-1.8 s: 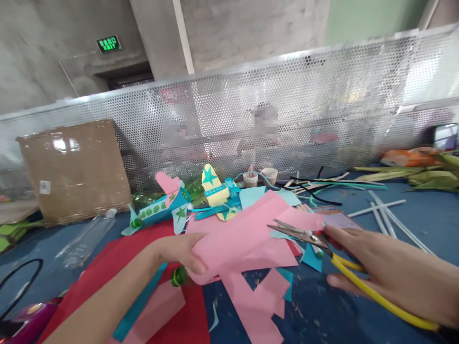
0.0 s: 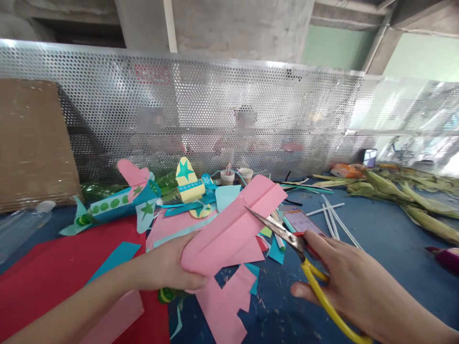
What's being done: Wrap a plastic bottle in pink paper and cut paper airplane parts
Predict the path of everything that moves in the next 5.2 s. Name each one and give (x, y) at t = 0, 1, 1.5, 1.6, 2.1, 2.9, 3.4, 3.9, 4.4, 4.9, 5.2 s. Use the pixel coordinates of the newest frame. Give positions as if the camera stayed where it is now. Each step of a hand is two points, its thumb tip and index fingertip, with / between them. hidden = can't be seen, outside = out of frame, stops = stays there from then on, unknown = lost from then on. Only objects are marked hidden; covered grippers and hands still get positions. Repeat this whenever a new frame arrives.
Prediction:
green bottle wrapped in pink paper: (224, 234) (221, 233) (214, 233) (213, 234) (215, 238) (217, 243) (218, 240) (207, 244) (202, 255) (203, 262) (203, 262)
scissors with yellow and red handles: (296, 245) (290, 243) (293, 239) (292, 248) (293, 246) (292, 248) (290, 248) (291, 253) (290, 257) (286, 256) (284, 256)
pink paper offcut strip: (270, 194) (273, 198) (255, 194) stops
left hand: (202, 284)/(218, 235) (201, 278)/(217, 230) (199, 267)/(208, 223) (200, 268)/(207, 223) (203, 272)/(213, 223) (201, 280)/(216, 220) (202, 273)/(211, 222) (188, 286)/(210, 253) (167, 309)/(207, 271) (162, 333)/(208, 299) (164, 323)/(207, 298)
right hand: (285, 282)/(300, 255) (281, 285)/(298, 258) (300, 260)/(296, 268) (299, 283)/(294, 267) (281, 281)/(298, 253) (275, 302)/(298, 254) (283, 289)/(298, 264) (298, 305)/(281, 250) (292, 331)/(292, 256) (274, 315)/(288, 257) (275, 336)/(285, 258)

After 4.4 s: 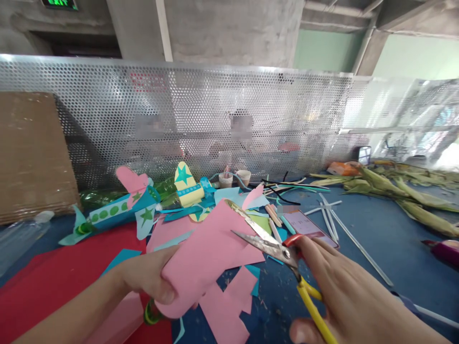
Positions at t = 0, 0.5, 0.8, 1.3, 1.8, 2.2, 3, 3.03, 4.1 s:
green bottle wrapped in pink paper: (202, 258) (203, 265) (203, 265) (205, 264) (208, 258) (210, 253) (213, 248) (213, 248) (213, 253)
left hand: (168, 313)/(208, 274) (165, 337)/(209, 301) (166, 327)/(209, 301) (163, 328)/(207, 292) (179, 324)/(211, 266) (183, 309)/(208, 257) (191, 298)/(212, 235) (191, 298)/(211, 235) (189, 309)/(215, 250)
right hand: (290, 328)/(289, 255) (273, 314)/(286, 257) (274, 334)/(283, 257) (288, 343)/(284, 271) (297, 333)/(290, 266) (298, 329)/(288, 256) (291, 329)/(297, 261) (289, 330)/(297, 262) (287, 315)/(298, 259)

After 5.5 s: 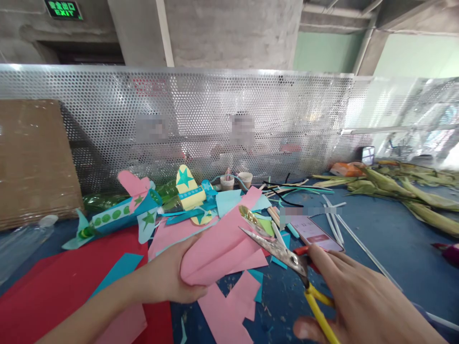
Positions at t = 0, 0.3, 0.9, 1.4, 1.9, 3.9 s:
green bottle wrapped in pink paper: (219, 248) (219, 248) (217, 241) (207, 235) (216, 245) (202, 288)
scissors with yellow and red handles: (296, 263) (298, 263) (290, 251) (257, 251) stops
left hand: (202, 287)/(215, 227) (203, 286)/(216, 225) (200, 274)/(209, 224) (193, 256)/(187, 207) (194, 263)/(201, 215) (183, 340)/(210, 258)
right hand: (287, 301)/(301, 263) (290, 302)/(301, 266) (282, 267)/(297, 278) (259, 251)/(262, 252) (246, 216)/(242, 219) (228, 294)/(225, 288)

